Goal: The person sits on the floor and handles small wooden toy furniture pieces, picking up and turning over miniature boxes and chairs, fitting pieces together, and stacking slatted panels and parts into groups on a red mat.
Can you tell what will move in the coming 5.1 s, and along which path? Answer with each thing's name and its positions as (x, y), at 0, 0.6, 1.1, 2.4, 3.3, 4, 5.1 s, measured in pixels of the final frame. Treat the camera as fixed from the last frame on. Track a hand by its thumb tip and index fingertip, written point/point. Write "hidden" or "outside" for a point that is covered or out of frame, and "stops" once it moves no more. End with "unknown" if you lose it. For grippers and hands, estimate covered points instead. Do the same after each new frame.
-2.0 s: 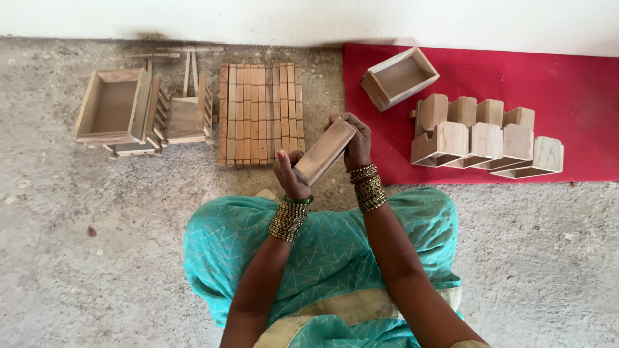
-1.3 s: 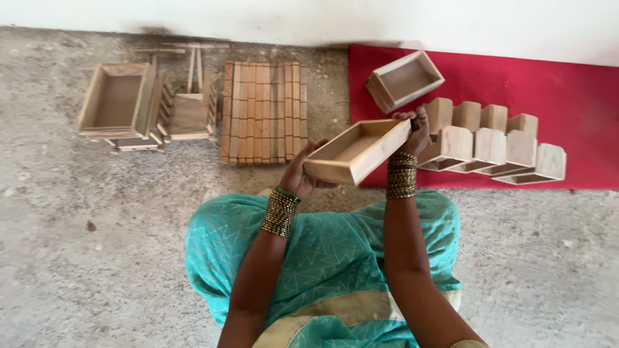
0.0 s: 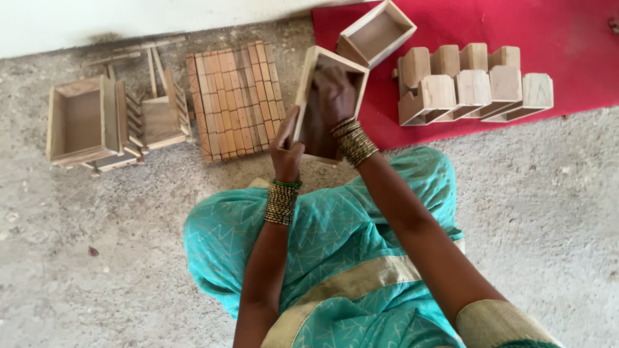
shallow wooden tray box: (327, 104) (304, 104) (305, 110) (379, 24) stops
shallow wooden tray box: (82, 120) (82, 120) (82, 120) (82, 120) (245, 84) (312, 136) (324, 122)
left hand: (298, 145)/(292, 109) (286, 142)/(275, 109) (283, 125)/(262, 108) (144, 103)/(112, 94) (202, 103)/(220, 119) (277, 121)/(293, 135) (281, 131)/(292, 133)
right hand: (324, 80)/(310, 67) (299, 126)/(300, 128) (297, 149)/(300, 143) (355, 43)/(359, 47) (346, 110)/(343, 110) (297, 139)/(294, 122) (293, 131)/(287, 111)

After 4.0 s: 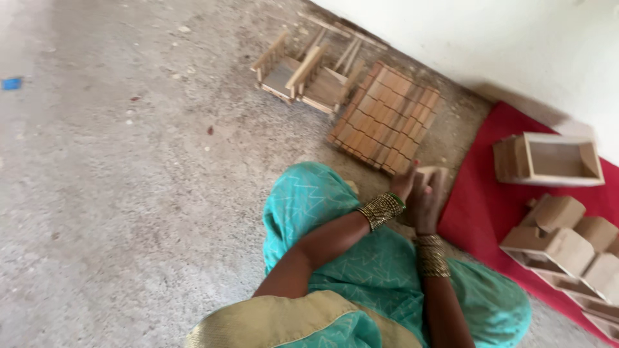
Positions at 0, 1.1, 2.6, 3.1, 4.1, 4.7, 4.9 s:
shallow wooden tray box: (428, 189) (449, 187) (433, 187) (439, 183) (430, 198) (425, 195) (423, 183)
left hand: (425, 155)/(422, 175) (415, 165)/(420, 172) (429, 170)/(430, 174) (418, 168)/(421, 182) (431, 163)/(429, 159) (428, 158)/(425, 151) (423, 146)/(421, 143)
right hand: (427, 180)/(433, 167) (436, 172)/(442, 155) (463, 153)/(472, 145) (517, 182)/(500, 164) (455, 175)/(461, 168) (437, 172)/(435, 164) (427, 191)/(420, 183)

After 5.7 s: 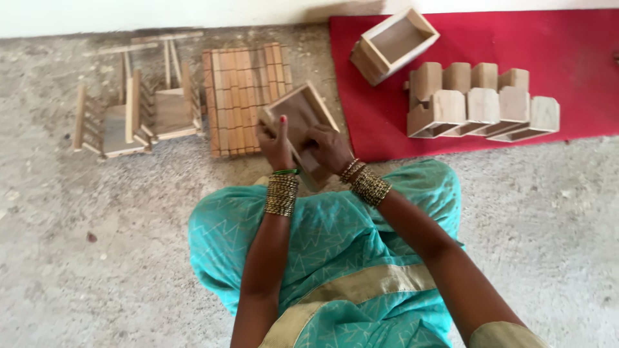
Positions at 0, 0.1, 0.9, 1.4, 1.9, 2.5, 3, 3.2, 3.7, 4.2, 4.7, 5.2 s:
shallow wooden tray box: (303, 132) (307, 130) (367, 66) (414, 18) (406, 25) stops
wooden toy bullock cart: (171, 110) (171, 110) (171, 110) (171, 110) (171, 110) (171, 110) (171, 110) (171, 110) (170, 105) (268, 89) (340, 126) (336, 131)
left hand: (285, 116)/(273, 113) (291, 119)/(272, 113) (337, 134)/(336, 105) (343, 127)/(335, 97) (345, 126)/(336, 96) (343, 131)/(334, 99) (272, 93)/(257, 78) (193, 85)/(171, 73) (191, 88)/(177, 100) (258, 104)/(266, 99) (352, 149)/(351, 144) (355, 165)/(340, 156)
right hand: (307, 142)/(306, 138) (303, 136)/(302, 128) (370, 78)/(371, 68) (388, 30)/(388, 21) (377, 36)/(381, 29) (372, 24)/(370, 23) (374, 36)/(366, 35) (362, 83)/(354, 84) (350, 98)/(346, 109) (353, 110)/(347, 105) (370, 124)/(359, 125) (348, 131)/(338, 139)

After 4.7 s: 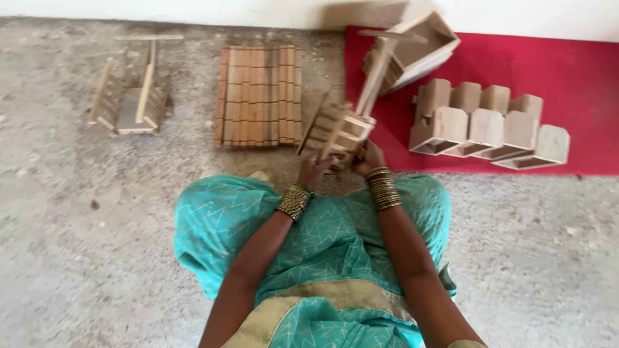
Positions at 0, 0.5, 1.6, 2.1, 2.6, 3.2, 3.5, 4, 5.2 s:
wooden toy bullock cart: (339, 130) (333, 135) (333, 149) (307, 135) (313, 132) (311, 136) (341, 121) (308, 135) (306, 120)
left hand: (338, 151)/(340, 147) (339, 167)/(326, 156) (321, 147)/(322, 157) (295, 136)/(303, 142) (309, 140)/(310, 141) (290, 134)/(300, 142) (292, 127)/(303, 125) (276, 129)/(295, 122) (256, 126)/(276, 131)
right hand: (361, 130)/(351, 130) (338, 134)/(330, 141) (367, 114)/(356, 135) (358, 119)/(345, 133) (328, 150)/(328, 158) (337, 133)/(331, 140) (369, 122)/(364, 129) (309, 176)/(309, 155) (293, 149)/(281, 119)

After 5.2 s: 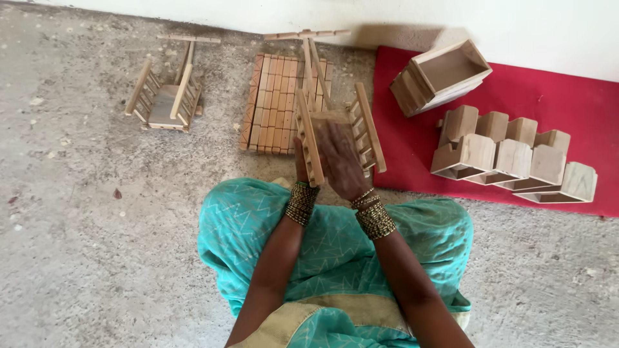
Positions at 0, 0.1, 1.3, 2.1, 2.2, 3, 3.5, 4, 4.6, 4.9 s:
wooden toy bullock cart: (336, 133) (335, 133) (325, 132) (325, 128) (334, 136) (356, 151) (365, 163) (366, 162) (353, 137) (355, 133)
left hand: (292, 134)/(312, 141) (291, 134)/(314, 137) (282, 134)/(308, 129) (286, 130)/(311, 132) (296, 131)/(321, 134) (317, 138)/(333, 129) (325, 141)/(337, 131) (327, 144)/(338, 128) (349, 149)/(345, 126) (352, 156)/(352, 133)
right hand: (326, 160)/(319, 130) (324, 164)/(315, 134) (328, 168)/(314, 156) (307, 139)/(309, 136) (315, 132)/(318, 131) (356, 76)/(357, 82) (393, 63)/(386, 75) (442, 10)/(440, 12) (456, 26)/(448, 19) (446, 46)/(434, 54)

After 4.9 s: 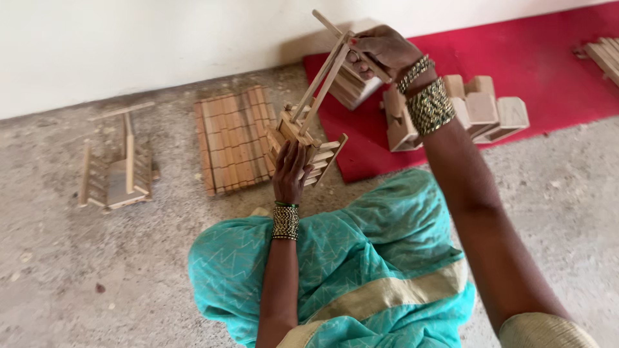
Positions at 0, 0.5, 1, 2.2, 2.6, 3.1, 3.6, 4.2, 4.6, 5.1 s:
wooden toy bullock cart: (302, 145) (306, 136) (473, 35) (453, 52) (445, 59) stops
wooden toy bullock cart with grey bed: (117, 180) (117, 180) (117, 180) (117, 180) (117, 180) (120, 179) (114, 142) (309, 155) (317, 163) (319, 162)
left hand: (311, 164)/(302, 144) (326, 163)/(321, 151) (315, 162)/(316, 145) (307, 164)/(319, 134) (211, 130)/(189, 109) (122, 171)/(101, 173) (122, 135)/(123, 141) (312, 163)/(306, 157) (335, 173)/(328, 157) (303, 161)/(289, 145)
right hand: (348, 44)/(342, 53) (376, 54)/(375, 61) (502, 2)/(507, 17) (394, 49)/(413, 50) (359, 103)/(357, 102) (328, 135)/(325, 135) (336, 126)/(330, 133) (323, 154)/(322, 156) (346, 137)/(340, 151) (348, 132)/(343, 142)

